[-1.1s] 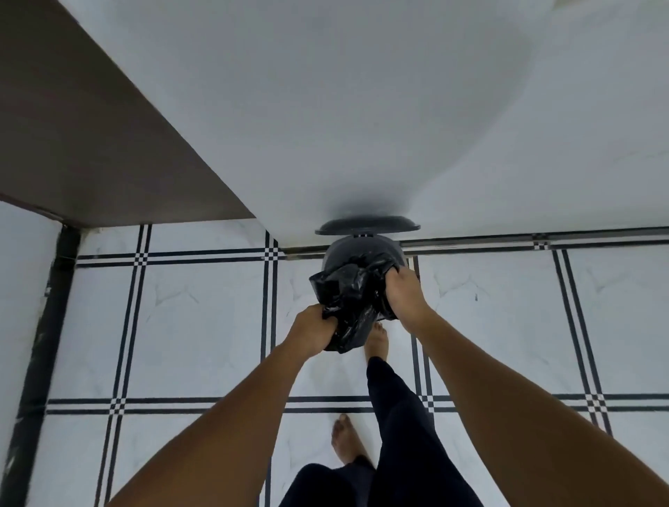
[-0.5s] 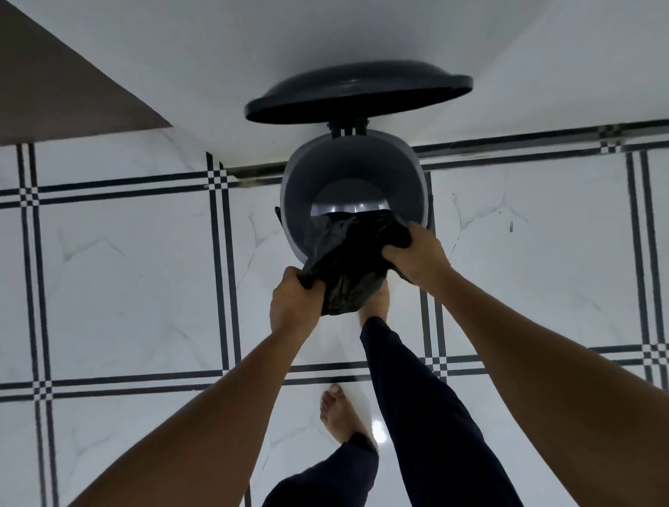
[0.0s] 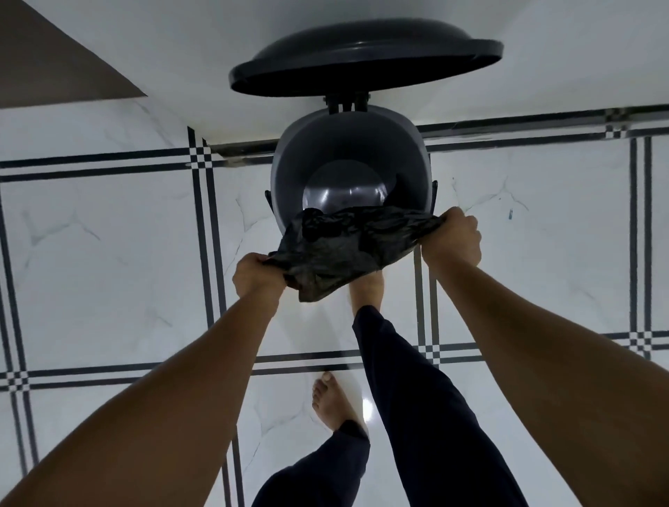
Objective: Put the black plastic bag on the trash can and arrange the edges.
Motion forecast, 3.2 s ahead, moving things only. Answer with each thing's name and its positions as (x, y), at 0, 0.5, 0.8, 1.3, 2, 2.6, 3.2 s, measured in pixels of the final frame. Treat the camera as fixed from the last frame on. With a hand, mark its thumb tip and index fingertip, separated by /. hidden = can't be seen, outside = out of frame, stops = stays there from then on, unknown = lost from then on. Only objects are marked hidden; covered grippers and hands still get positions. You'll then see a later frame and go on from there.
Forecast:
black plastic bag: (348, 247) (350, 209) (347, 194) (348, 190) (354, 179) stops
left hand: (264, 270)/(274, 265) (262, 190)/(255, 192) (276, 173)/(277, 160) (284, 150)/(293, 140) (348, 190)/(352, 180) (346, 201)/(353, 196) (356, 197)/(350, 194)
right hand: (442, 235)/(444, 226) (463, 163)/(456, 162) (399, 141)/(407, 135) (389, 118)/(405, 114) (377, 170)/(383, 137) (382, 178)/(395, 140) (382, 179)/(396, 140)

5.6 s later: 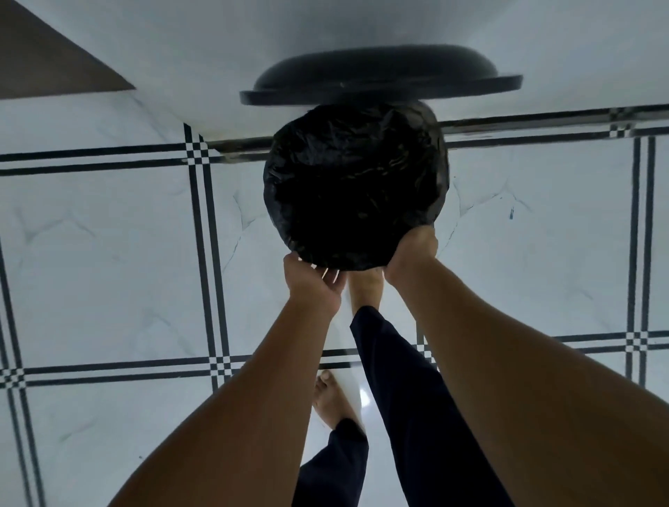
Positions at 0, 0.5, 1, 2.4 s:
black plastic bag: (355, 185) (356, 183) (352, 182) (359, 214)
left hand: (303, 254)/(318, 245) (264, 229)/(267, 223) (281, 145)/(288, 151) (318, 160)/(313, 153)

